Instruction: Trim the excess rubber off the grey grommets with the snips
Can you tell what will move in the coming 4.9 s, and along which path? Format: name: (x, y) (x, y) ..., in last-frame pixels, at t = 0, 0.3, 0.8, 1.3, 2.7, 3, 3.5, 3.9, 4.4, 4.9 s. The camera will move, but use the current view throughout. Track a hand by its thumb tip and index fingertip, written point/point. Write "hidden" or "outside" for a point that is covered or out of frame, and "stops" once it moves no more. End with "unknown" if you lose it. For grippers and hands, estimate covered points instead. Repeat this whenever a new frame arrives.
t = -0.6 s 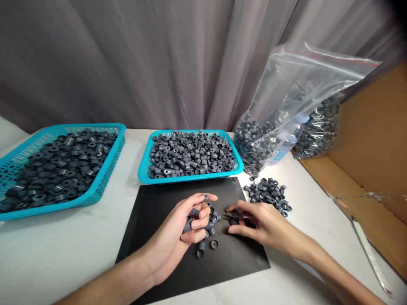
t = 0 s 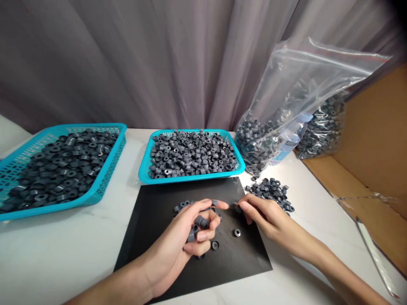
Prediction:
small metal snips: (247, 212) (240, 216) (241, 219) (255, 247) (234, 258) (246, 254) (254, 240) (266, 227) (248, 240) (245, 242)
handful of grey grommets: (197, 228) (197, 227) (199, 231) (205, 242) (211, 269) (216, 262) (221, 254) (216, 249) (215, 258) (219, 256)
left hand: (212, 201)/(225, 208) (212, 200)/(225, 207) (213, 204)/(226, 213) (216, 211)/(231, 221) (226, 223)/(233, 222) (223, 224)/(226, 218) (232, 218)/(234, 234) (227, 215)/(230, 233) (217, 221)/(224, 220) (227, 222)/(233, 226)
right hand: (240, 205)/(242, 219) (237, 219)/(231, 218) (236, 223)/(232, 221) (240, 247)/(237, 237) (227, 261)/(219, 264) (220, 266)/(222, 269) (225, 261)/(233, 263) (237, 240)/(243, 244) (227, 244)/(226, 246) (234, 246)/(236, 256)

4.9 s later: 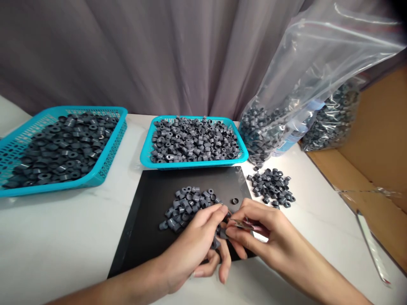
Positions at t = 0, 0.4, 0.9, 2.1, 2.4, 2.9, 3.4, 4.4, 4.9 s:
small metal snips: (244, 225) (240, 229) (253, 225) (255, 203) (255, 202) (257, 201) (258, 204) (246, 193) (257, 188)
handful of grey grommets: (218, 238) (217, 237) (216, 236) (215, 227) (215, 222) hidden hidden hidden hidden
grey rubber grommet: hidden hidden (224, 227) (232, 208) (235, 209) (235, 209) (232, 209) (225, 196) (233, 189)
left hand: (226, 207)/(232, 212) (230, 212)/(230, 229) (227, 205)/(231, 212) (230, 196)/(229, 219) (234, 195)/(227, 217) (237, 198)/(228, 217) (231, 193)/(228, 209) outside (348, 17)/(331, 26)
right hand: (232, 229)/(235, 238) (240, 226)/(235, 234) (231, 219)/(231, 233) (236, 208)/(237, 216) (237, 207)/(237, 218) (238, 209)/(234, 211) (236, 213)/(233, 210) (230, 196)/(222, 196) (241, 188)/(230, 188)

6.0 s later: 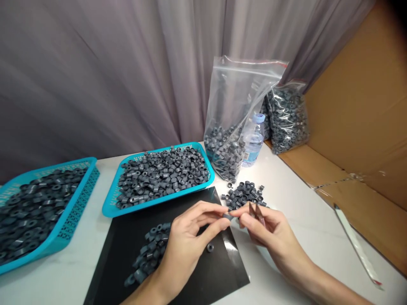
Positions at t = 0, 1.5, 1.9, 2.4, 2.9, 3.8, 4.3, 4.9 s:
small metal snips: (257, 214) (241, 226) (241, 225) (241, 225) (241, 225) (246, 220) (248, 220) (246, 226)
grey rubber grommet: (228, 217) (232, 225) (231, 223) (231, 223) (231, 223) (225, 217) (230, 218) (232, 224)
left hand: (230, 221)/(228, 212) (236, 232)/(230, 224) (233, 231)/(229, 222) (232, 230)/(229, 222) (233, 229)/(228, 222) (230, 219)/(220, 216) (229, 214)/(229, 214) (228, 216)/(232, 223)
right hand: (242, 216)/(232, 217) (248, 233)/(233, 213) (247, 231)/(232, 213) (247, 232)/(232, 213) (247, 231)/(232, 213) (252, 227)/(238, 208) (252, 227)/(241, 204) (256, 230)/(242, 208)

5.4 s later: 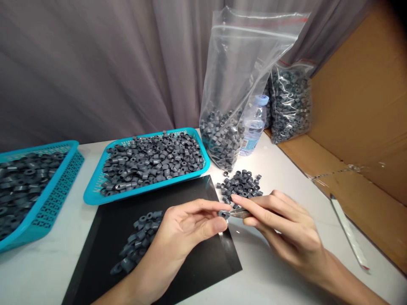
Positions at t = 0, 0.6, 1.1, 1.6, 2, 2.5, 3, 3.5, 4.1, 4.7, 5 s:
small metal snips: (240, 213) (238, 215) (240, 217) (241, 218) (239, 216) (243, 213) (259, 193) (236, 193) (246, 202) (244, 205) (246, 206)
grey rubber grommet: hidden hidden hidden hidden hidden hidden hidden hidden (186, 239) (190, 219) (200, 226)
left hand: (227, 218)/(228, 208) (228, 216)/(233, 225) (229, 217)/(230, 235) (226, 219)/(228, 230) (228, 215)/(233, 220) (230, 217)/(234, 224) (229, 215)/(230, 212) outside (205, 175)/(202, 176) (203, 222)/(210, 221) (210, 233)/(217, 220)
right hand: (251, 217)/(235, 196) (248, 216)/(237, 196) (249, 217)/(238, 200) (250, 219)/(240, 201) (249, 218)/(237, 200) (250, 219)/(239, 194) (246, 194)/(240, 192) (232, 195)/(229, 191) (237, 205)/(234, 200) (235, 206)/(232, 202) (238, 208)/(233, 201)

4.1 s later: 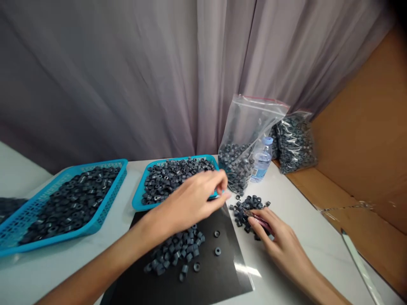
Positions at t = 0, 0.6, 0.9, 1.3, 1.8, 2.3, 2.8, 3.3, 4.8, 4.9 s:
small metal snips: (259, 221) (258, 223) (259, 223) (259, 222) (258, 222) (251, 228) (251, 225) (248, 231) (249, 234) (249, 234)
grey rubber grommet: (217, 234) (214, 226) (225, 229) (230, 227) (233, 229) (233, 224) (233, 223) (234, 223) (239, 233) (240, 234)
left hand: (230, 191)/(227, 191) (223, 232)/(228, 233) (231, 237)/(236, 229) (236, 237)/(234, 220) (236, 233)/(238, 228) (233, 224)/(240, 221) (236, 228)/(233, 222) (236, 229)/(237, 221) (235, 231)/(238, 228) (233, 230)/(235, 229)
right hand: (251, 222)/(249, 219) (250, 223)/(247, 220) (252, 225)/(248, 218) (253, 226)/(248, 218) (254, 226)/(248, 218) (257, 236)/(249, 214) (258, 235)/(250, 211) (255, 239)/(246, 217) (257, 240)/(251, 220) (259, 240)/(251, 220)

